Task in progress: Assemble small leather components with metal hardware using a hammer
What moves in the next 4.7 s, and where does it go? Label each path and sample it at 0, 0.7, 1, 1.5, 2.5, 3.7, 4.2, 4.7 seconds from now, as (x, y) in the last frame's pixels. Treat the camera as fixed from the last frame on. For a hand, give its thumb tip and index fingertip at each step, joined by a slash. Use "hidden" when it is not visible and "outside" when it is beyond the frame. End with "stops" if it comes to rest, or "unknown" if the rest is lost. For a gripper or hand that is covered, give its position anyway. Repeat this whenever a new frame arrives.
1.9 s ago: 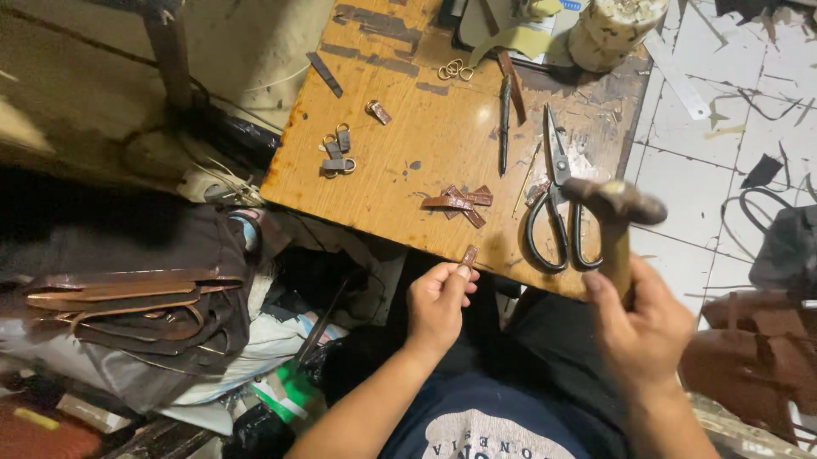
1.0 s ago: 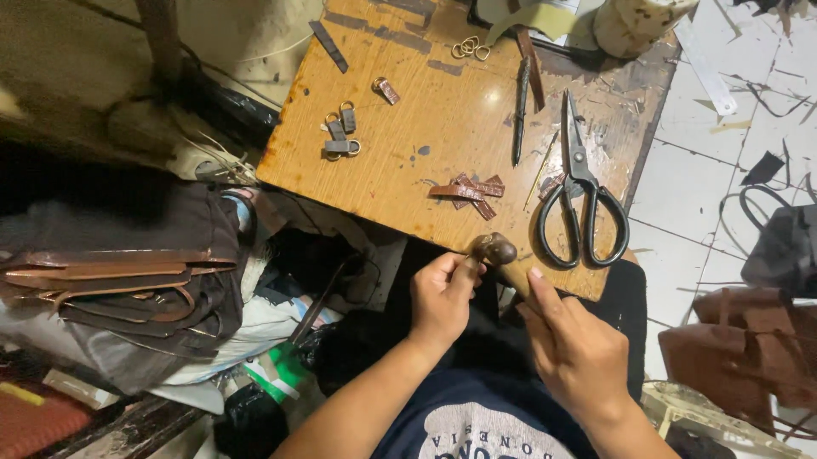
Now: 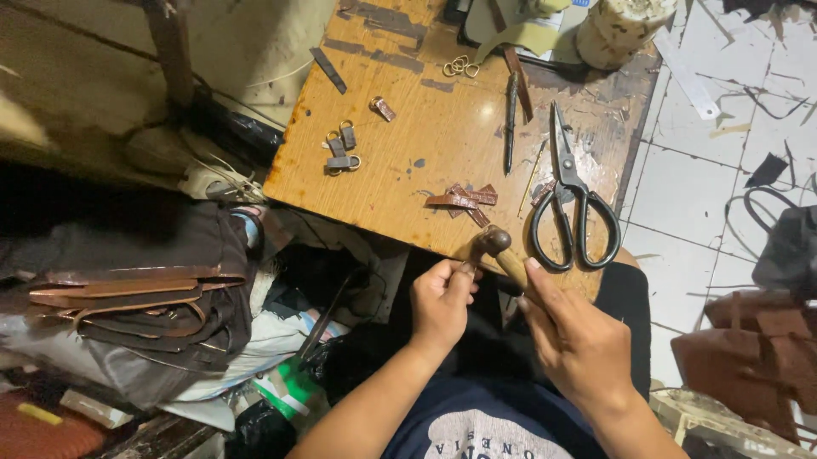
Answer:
wooden-handled hammer: (513, 265) (587, 219) (594, 220) (611, 237) stops
folded brown leather tab with ring: (468, 264) (494, 276) (518, 291) (549, 341) (541, 443) (504, 451) (494, 405) (506, 386)
left hand: (467, 266)/(475, 279) (483, 288)/(484, 301) (504, 304)/(504, 313) (529, 340)/(524, 344) (520, 433)/(491, 433) (485, 444)/(460, 441) (476, 404)/(461, 404) (487, 372)/(481, 377)
right hand: (527, 302)/(531, 266) (596, 260)/(614, 233) (596, 266)/(620, 230) (562, 342)/(547, 341) (538, 439)/(542, 445) (506, 451)/(502, 456) (501, 406)/(500, 409) (513, 381)/(515, 395)

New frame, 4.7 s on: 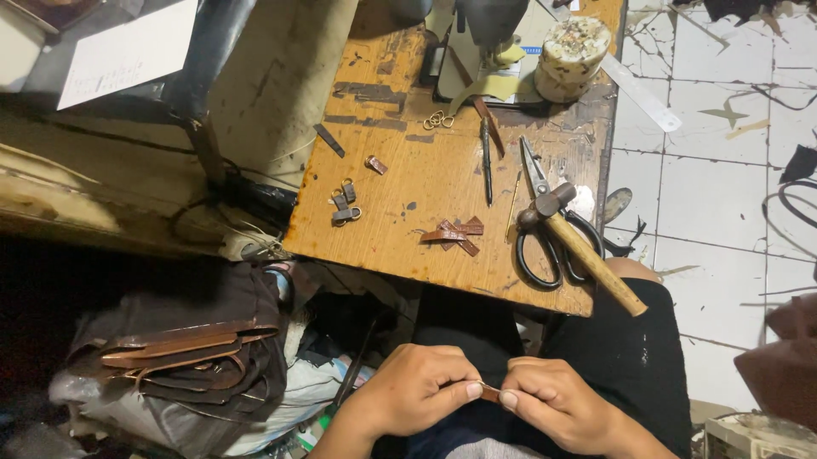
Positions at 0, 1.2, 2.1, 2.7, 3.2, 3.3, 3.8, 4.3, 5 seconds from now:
folded brown leather tab with ring: (490, 394) (385, 177) stops
brown leather strip: (442, 236) (442, 236) (442, 236) (453, 229) (448, 233) (451, 233) (443, 233) (420, 226) (472, 277)
left hand: (476, 384)/(475, 391) (571, 281)/(567, 246) (453, 301)/(452, 290) (445, 239)/(445, 230) (442, 239)/(442, 233) (443, 241)/(444, 236) (431, 236)/(432, 230) (414, 234)/(416, 229) (459, 278)/(454, 258)
right hand: (504, 392)/(512, 408) (474, 376)/(482, 378) (468, 393)/(473, 389) (481, 381)/(486, 381) (478, 310)/(480, 299) (481, 270)/(484, 254) (465, 251)/(454, 241) (463, 242)/(457, 231) (497, 286)/(492, 273)

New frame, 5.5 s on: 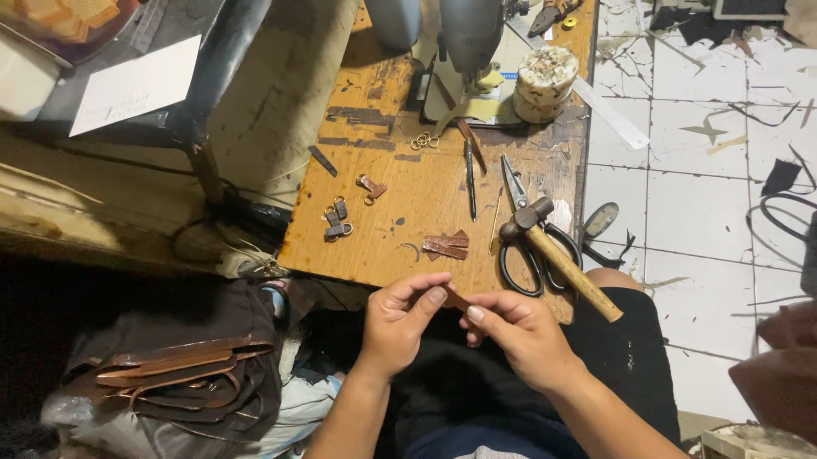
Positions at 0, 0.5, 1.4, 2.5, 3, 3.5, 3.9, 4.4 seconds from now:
brown leather strip: (456, 300) (458, 325) (483, 330) (503, 325) (513, 333) (506, 336) stops
small gold metal ring: hidden hidden (422, 137) (458, 303) (492, 321) (490, 327) stops
left hand: (442, 293)/(446, 278) (444, 306)/(446, 284) (424, 141)/(414, 134) (457, 306)/(453, 305) (490, 331)/(485, 326) (488, 335)/(486, 328) (487, 336)/(485, 329) (489, 342)/(485, 336)
right hand: (474, 314)/(462, 305) (476, 343)/(466, 339) (498, 343)/(496, 341) (519, 342)/(517, 332) (527, 349)/(526, 341) (517, 348)/(517, 344) stops

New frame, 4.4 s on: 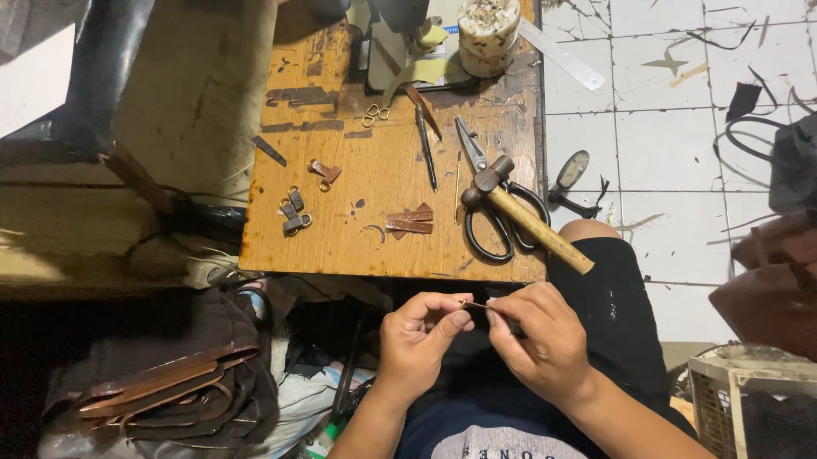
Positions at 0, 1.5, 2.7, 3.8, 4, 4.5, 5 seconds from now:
brown leather strip: (476, 305) (463, 307) (472, 303) (478, 320) stops
small gold metal ring: (461, 305) (471, 311) (460, 308) (467, 321) (468, 320) (468, 320) (465, 312)
left hand: (464, 315)/(460, 309) (470, 321)/(469, 319) (459, 313)/(459, 310) (470, 328)/(463, 332) (470, 329)/(465, 327) (468, 326)/(467, 322) (461, 317)/(460, 318)
right hand: (488, 314)/(490, 308) (480, 317)/(481, 308) (481, 322)/(491, 298) (486, 331)/(488, 330) (492, 331)/(492, 329) stops

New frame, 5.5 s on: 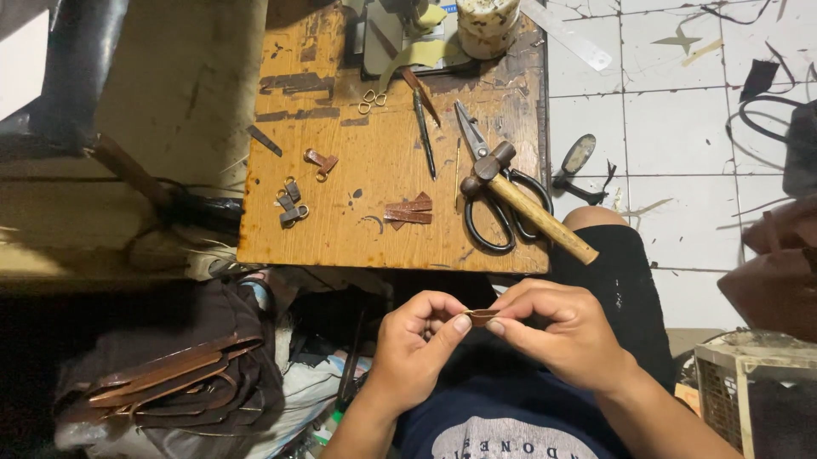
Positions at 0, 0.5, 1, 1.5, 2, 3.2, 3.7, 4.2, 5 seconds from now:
brown leather strip: (481, 316) (483, 324) (486, 317) (485, 327) (483, 321) (491, 329) (489, 330) (486, 332) (482, 328)
small gold metal ring: (466, 314) (469, 322) (469, 317) (468, 329) hidden (473, 331) (471, 331) (471, 327) (472, 322)
left hand: (465, 320)/(465, 317) (465, 326)/(468, 325) (463, 324)/(463, 315) (484, 340)/(465, 331) (474, 330)/(456, 329) (486, 343)/(467, 339) (485, 342)/(466, 337) (474, 336)/(470, 329) (468, 326)/(465, 324)
right hand: (494, 327)/(499, 328) (494, 331)/(501, 335) (499, 327)/(505, 329) (495, 338)/(501, 336) (499, 343)/(502, 330) (505, 334)/(519, 336) (510, 335)/(521, 314) (496, 343)/(487, 330) (485, 342)/(475, 327)

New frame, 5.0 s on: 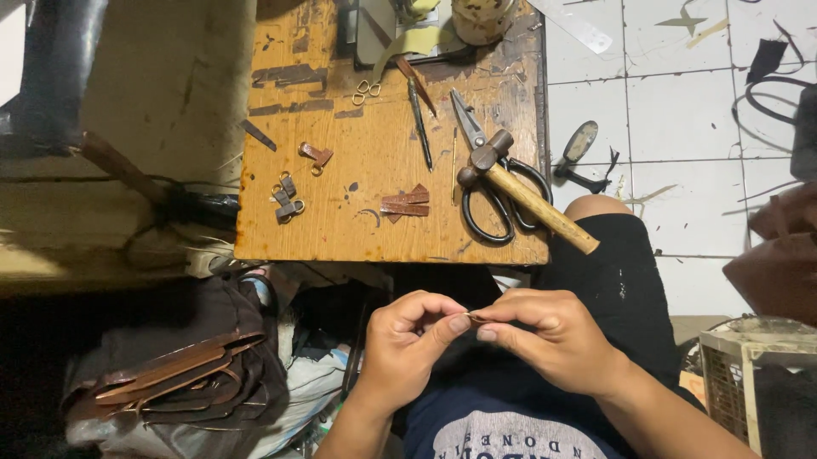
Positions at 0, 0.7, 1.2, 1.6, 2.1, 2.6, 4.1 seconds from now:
wooden-handled hammer: (523, 191) (523, 191) (523, 191) (523, 191) (523, 191) (516, 185) (452, 272)
brown leather strip: (479, 320) (479, 317) (472, 319) (469, 325) (473, 327) (432, 259) (430, 265)
left hand: (465, 318)/(462, 317) (462, 309)/(464, 312) (458, 312)/(458, 317) (460, 324)/(458, 321) (454, 334)/(456, 330) (428, 272)/(435, 277) (427, 264)/(434, 277)
right hand: (483, 335)/(473, 320) (479, 333)/(468, 320) (476, 331)/(469, 330) (469, 335)/(473, 340) (479, 313)/(482, 288) (535, 214)/(544, 194) (480, 303)/(468, 270)

